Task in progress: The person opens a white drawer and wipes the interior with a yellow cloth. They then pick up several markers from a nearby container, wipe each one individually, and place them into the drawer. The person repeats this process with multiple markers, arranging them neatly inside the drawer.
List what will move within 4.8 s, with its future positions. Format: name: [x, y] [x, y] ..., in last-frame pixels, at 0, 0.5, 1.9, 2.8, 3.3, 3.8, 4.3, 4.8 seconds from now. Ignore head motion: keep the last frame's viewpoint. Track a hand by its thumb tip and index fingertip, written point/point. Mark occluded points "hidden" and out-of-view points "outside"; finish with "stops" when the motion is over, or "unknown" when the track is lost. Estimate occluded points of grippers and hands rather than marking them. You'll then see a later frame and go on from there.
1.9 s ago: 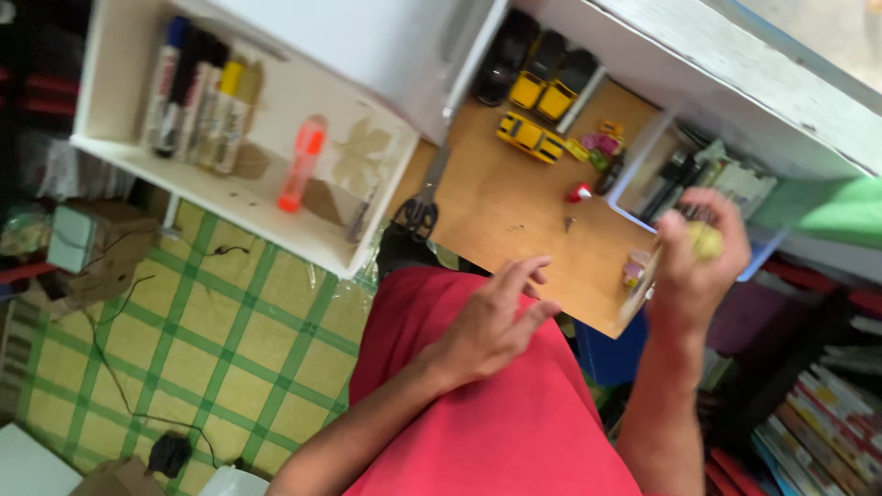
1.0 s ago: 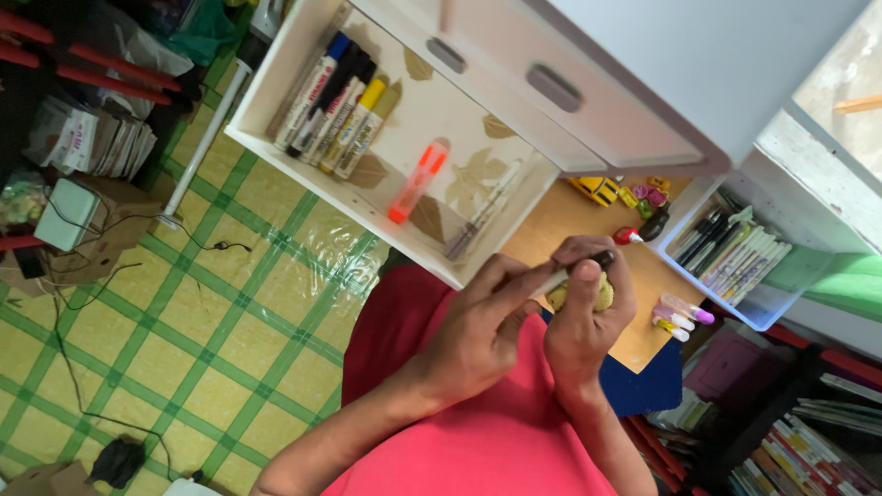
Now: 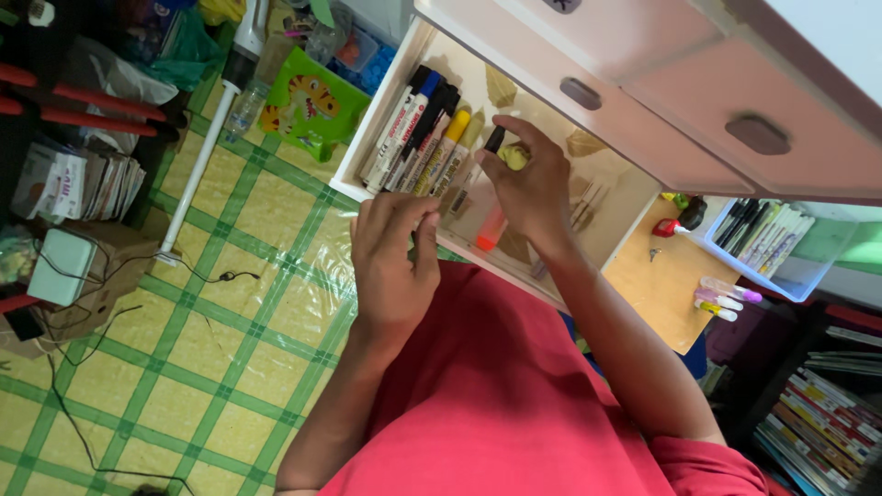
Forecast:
yellow cloth: [514, 156] [499, 144] [503, 145] [507, 196] [495, 197] [710, 342] [823, 369] [782, 255]
orange highlighter: [493, 223] [493, 223] [493, 223] [480, 192] [470, 183] [489, 215] stops
left hand: [434, 217]/[436, 202] [431, 216]/[430, 198] [437, 217]/[431, 198] [435, 215]/[431, 197] [433, 217]/[430, 198] [629, 338]/[636, 323] [780, 374]/[795, 361] [783, 345]/[792, 331]
right hand: [481, 152]/[495, 119] [471, 150]/[499, 122] [477, 163]/[503, 107] [482, 214]/[505, 192] [467, 215]/[493, 195] [722, 309]/[674, 334] [833, 341]/[823, 335] [769, 248]/[777, 251]

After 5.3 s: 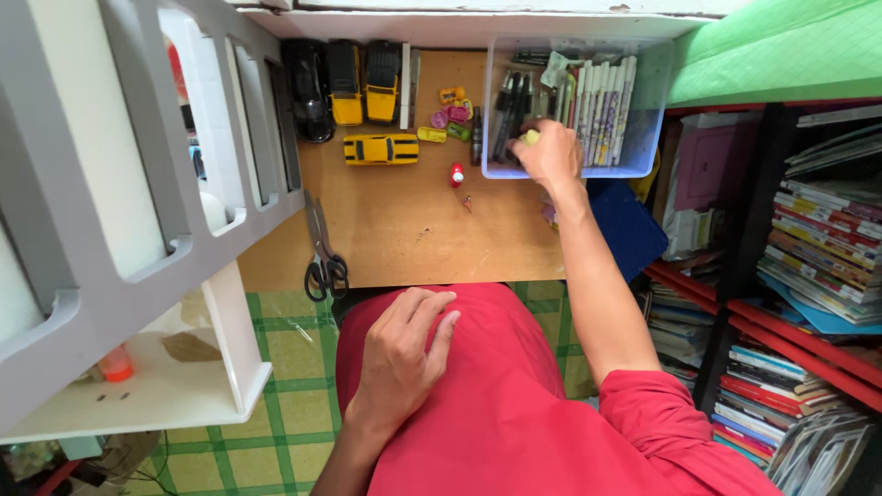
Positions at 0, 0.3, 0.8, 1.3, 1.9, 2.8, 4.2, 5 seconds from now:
yellow cloth: [532, 136] [576, 119] [562, 122] [550, 117] [617, 124] [524, 112] [305, 432] [154, 428]
clear pen with black grip: hidden [533, 126] [533, 126] [533, 126] [533, 126] hidden [287, 371] [162, 397]
left hand: [455, 315]/[448, 297] [457, 308]/[453, 287] [455, 301]/[449, 280] [456, 297]/[451, 278] [457, 299]/[450, 281] [454, 314]/[448, 295] [206, 436]/[226, 426] [36, 453]/[32, 416]
right hand: [513, 142]/[527, 131] [560, 122]/[573, 109] [549, 125]/[557, 117] [531, 116]/[539, 115] [605, 114]/[609, 111] [503, 114]/[512, 107] [273, 445]/[285, 428] [113, 439]/[133, 427]

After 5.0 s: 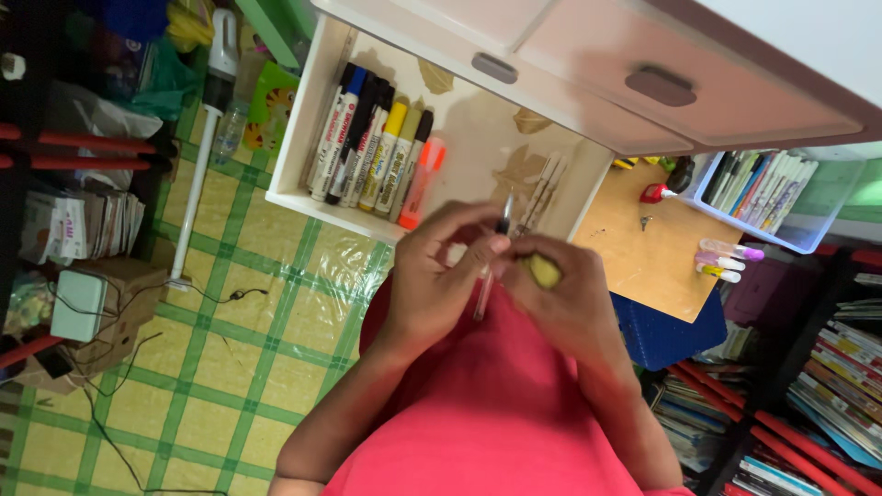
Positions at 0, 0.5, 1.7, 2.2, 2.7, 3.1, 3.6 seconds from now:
yellow cloth: [543, 270] [473, 169] [821, 228] [755, 174] [813, 255] [818, 250] [677, 249]
clear pen with black grip: [493, 258] [454, 162] [461, 175] stops
slim black pen: [816, 155] [816, 155] [816, 155] [816, 155] [846, 206] [794, 249] [613, 250]
left hand: [502, 241]/[501, 212] [405, 206]/[403, 193] [719, 270]/[719, 262] [778, 269]/[779, 260] [799, 265]/[799, 242] [724, 297]/[729, 315] [546, 291]/[546, 273]
right hand: [500, 265]/[502, 266] [449, 171]/[452, 184] [805, 212]/[803, 212] [751, 173]/[759, 176] [800, 232]/[783, 232] [804, 223]/[769, 233] [633, 230]/[624, 226]

